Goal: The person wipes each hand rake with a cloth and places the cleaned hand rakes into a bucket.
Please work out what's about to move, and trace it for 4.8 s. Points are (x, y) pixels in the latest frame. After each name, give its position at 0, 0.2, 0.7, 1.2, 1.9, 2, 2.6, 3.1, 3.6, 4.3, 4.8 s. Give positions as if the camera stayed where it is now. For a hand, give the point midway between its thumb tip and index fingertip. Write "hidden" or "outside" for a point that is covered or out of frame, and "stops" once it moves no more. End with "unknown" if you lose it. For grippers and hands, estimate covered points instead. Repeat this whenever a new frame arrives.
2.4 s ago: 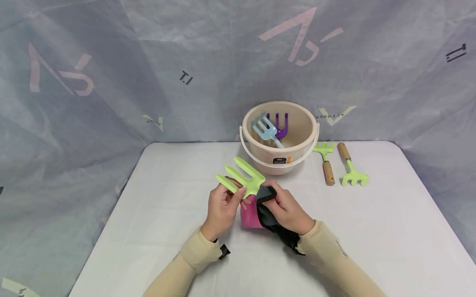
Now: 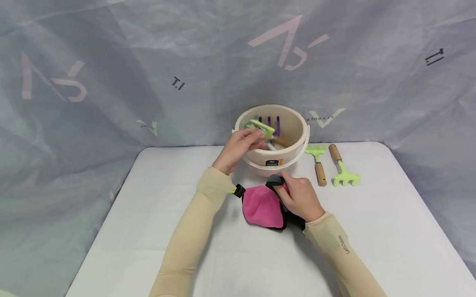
green garden fork with wooden handle: (270, 134) (277, 142) stops
pink and gray cloth: (268, 205) (268, 206) (267, 199) (260, 200) (256, 215) (256, 215) (251, 216) (257, 212) (255, 213) (248, 205) (248, 202)
green hand rake with wooden handle: (318, 162) (318, 162) (318, 162) (318, 162) (318, 161) (318, 161) (315, 171) (318, 172) (319, 163) (301, 162) (268, 184)
left hand: (261, 131) (264, 137) (261, 178) (242, 182) (245, 202) (246, 206) (248, 217) (251, 199) (252, 197) (241, 185) (239, 180)
right hand: (276, 182) (276, 182) (272, 180) (266, 183) (313, 174) (312, 174) (318, 176) (317, 181) (317, 169) (296, 171) (261, 193)

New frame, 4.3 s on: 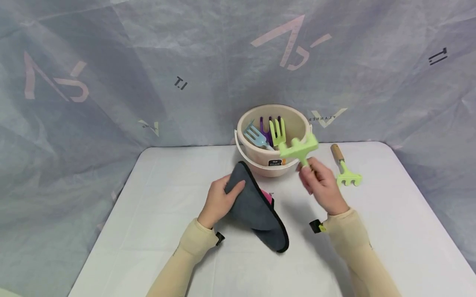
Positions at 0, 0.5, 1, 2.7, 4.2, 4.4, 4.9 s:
pink and gray cloth: (251, 205) (251, 203) (259, 188) (247, 214) (253, 216) (253, 215) (241, 200)
green hand rake with wooden handle: (304, 162) (271, 184) (297, 169) (272, 194) (267, 200) (266, 198) (264, 205)
left hand: (244, 185) (242, 180) (253, 192) (246, 186) (253, 183) (249, 179) (247, 188)
right hand: (300, 170) (264, 193) (284, 178) (280, 202) (275, 208) (273, 208) (270, 214)

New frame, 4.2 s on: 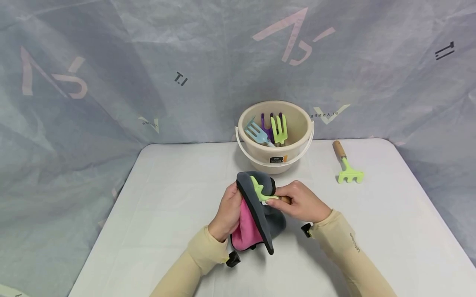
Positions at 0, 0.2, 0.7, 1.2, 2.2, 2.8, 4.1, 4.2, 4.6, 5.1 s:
pink and gray cloth: (254, 214) (254, 213) (242, 198) (244, 215) (246, 189) (248, 197) (252, 198) (251, 198) (242, 197) (257, 208)
green hand rake with wooden handle: (269, 198) (268, 196) (266, 203) (264, 212) (271, 191) (269, 192) (268, 177) (266, 181) (250, 190) (256, 199)
left hand: (255, 181) (250, 177) (248, 186) (252, 195) (254, 190) (247, 190) (253, 187) (252, 185) (239, 173) (255, 184)
right hand: (276, 206) (274, 206) (271, 212) (269, 221) (272, 198) (269, 195) (271, 188) (268, 191) (255, 198) (269, 193)

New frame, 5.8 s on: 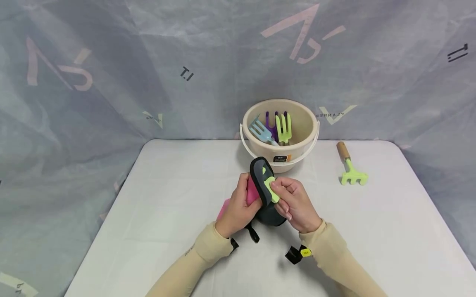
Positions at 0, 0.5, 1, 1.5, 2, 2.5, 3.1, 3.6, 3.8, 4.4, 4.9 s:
pink and gray cloth: (257, 196) (251, 197) (252, 197) (254, 204) (257, 210) (259, 208) (262, 214) (260, 210) (260, 210) (261, 226) (259, 198)
green hand rake with wooden handle: (269, 191) (257, 194) (262, 188) (261, 189) (263, 189) (267, 184) (272, 184) (278, 179) (277, 179) (275, 175) (301, 166)
left hand: (263, 186) (249, 182) (260, 188) (256, 191) (263, 191) (264, 191) (268, 197) (265, 192) (264, 191) (270, 195) (253, 174)
right hand: (272, 191) (269, 199) (271, 196) (273, 198) (276, 196) (279, 190) (288, 184) (301, 174) (303, 172) (288, 169) (295, 167)

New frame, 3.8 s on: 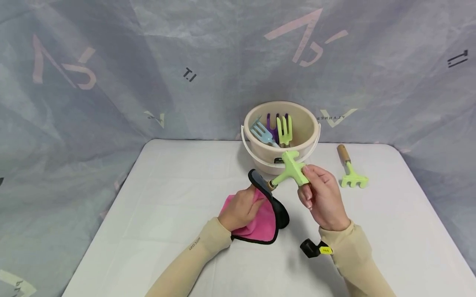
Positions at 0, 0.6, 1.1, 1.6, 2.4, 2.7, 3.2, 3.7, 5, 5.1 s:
pink and gray cloth: (261, 211) (262, 227) (260, 199) (255, 195) (252, 207) (252, 205) (257, 197) hidden (258, 200) (254, 195)
green hand rake with wooden handle: (278, 180) (276, 177) (303, 167) (266, 180) (263, 194) (265, 190) (269, 182) (269, 183) (261, 208) (262, 200)
left hand: (265, 193) (271, 196) (254, 175) (254, 172) (249, 186) (252, 184) (249, 188) unknown
right hand: (304, 173) (289, 170) (296, 169) (269, 192) (267, 202) (270, 200) (275, 195) (274, 194) (280, 187) (282, 185)

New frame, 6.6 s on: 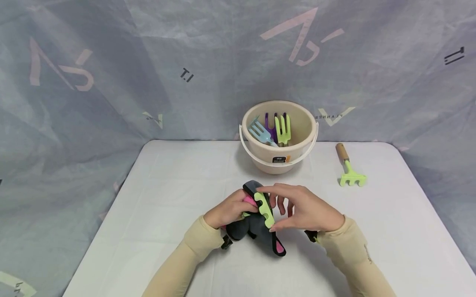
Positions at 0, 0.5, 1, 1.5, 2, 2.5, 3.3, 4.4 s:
pink and gray cloth: (254, 221) (249, 188) (257, 201) (258, 200) (249, 195) (250, 192) (251, 197) (252, 202)
green hand rake with wooden handle: (259, 211) (267, 193) (275, 193) (279, 189) (266, 189) (273, 180) (276, 183) (312, 157)
left hand: (264, 208) (256, 187) (274, 197) (268, 195) (252, 185) (251, 183) (254, 205) (253, 194)
right hand: (265, 212) (273, 196) (276, 193) (280, 190) (286, 189) (299, 179) (299, 181) (346, 158)

